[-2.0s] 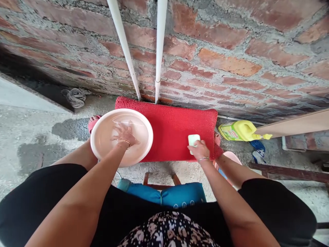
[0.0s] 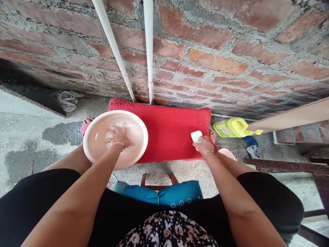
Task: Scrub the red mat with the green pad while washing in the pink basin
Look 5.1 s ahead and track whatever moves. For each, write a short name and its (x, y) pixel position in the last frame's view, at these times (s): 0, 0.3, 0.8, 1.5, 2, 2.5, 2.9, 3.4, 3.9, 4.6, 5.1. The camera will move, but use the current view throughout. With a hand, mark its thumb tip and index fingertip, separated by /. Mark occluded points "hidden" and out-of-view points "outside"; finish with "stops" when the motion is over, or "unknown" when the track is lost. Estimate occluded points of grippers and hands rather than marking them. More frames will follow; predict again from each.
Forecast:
pale green scrubbing pad: (197, 138) (209, 140) (152, 138) (178, 134) (163, 134) (158, 135) (157, 137) (162, 135) (154, 128) (171, 128) (153, 126)
right hand: (194, 144)/(198, 142) (201, 144)/(206, 144) (148, 145)/(151, 142) (173, 138)/(177, 138) (157, 139)/(161, 137) (154, 142)/(158, 139) (153, 144)/(158, 141) (159, 143)/(163, 140) (151, 135)/(154, 134) (167, 132)/(170, 132) (152, 134)/(153, 130)

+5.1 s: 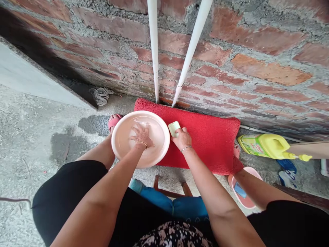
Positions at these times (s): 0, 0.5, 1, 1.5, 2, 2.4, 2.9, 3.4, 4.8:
pale green scrubbing pad: (175, 129) (178, 133) (174, 137) (172, 132) (227, 143) (207, 129) (198, 117) hidden (178, 158)
right hand: (172, 137)/(174, 133) (175, 142)/(178, 137) (171, 146)/(174, 142) (168, 140)/(171, 137) (220, 148)/(225, 147) (201, 136)/(205, 133) (195, 125)/(197, 121) unknown

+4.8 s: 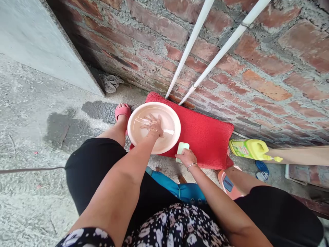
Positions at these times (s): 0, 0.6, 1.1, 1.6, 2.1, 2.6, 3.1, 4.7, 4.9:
pale green scrubbing pad: (182, 150) (192, 156) (179, 139) (182, 137) (180, 135) (213, 147) (204, 149) (237, 162) (220, 146)
right hand: (175, 154)/(180, 156) (186, 160)/(190, 161) (171, 143)/(174, 142) (176, 141)/(179, 141) (175, 140)/(178, 139) (208, 149)/(210, 149) (199, 153)/(202, 154) (227, 162)/(231, 163) (212, 149)/(216, 149)

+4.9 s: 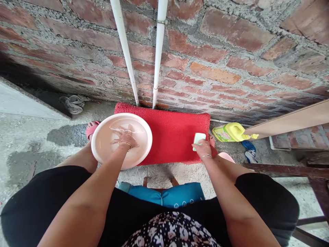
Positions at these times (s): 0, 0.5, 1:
pale green scrubbing pad: (199, 140) (179, 136) (199, 137)
right hand: (192, 145)/(196, 144) (176, 141)/(179, 137) (193, 141)/(198, 140)

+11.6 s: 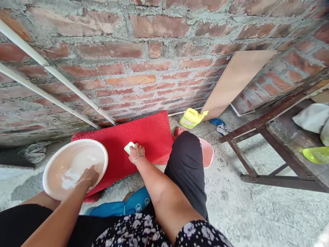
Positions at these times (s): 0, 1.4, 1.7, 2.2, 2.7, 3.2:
pale green scrubbing pad: (130, 148) (151, 140) (139, 147) (162, 143) (144, 153) (145, 160)
right hand: (131, 154)/(131, 148) (148, 145)/(152, 141) (137, 154)/(140, 149) (159, 148)/(162, 145) (144, 161)/(146, 157) (148, 166)/(149, 162)

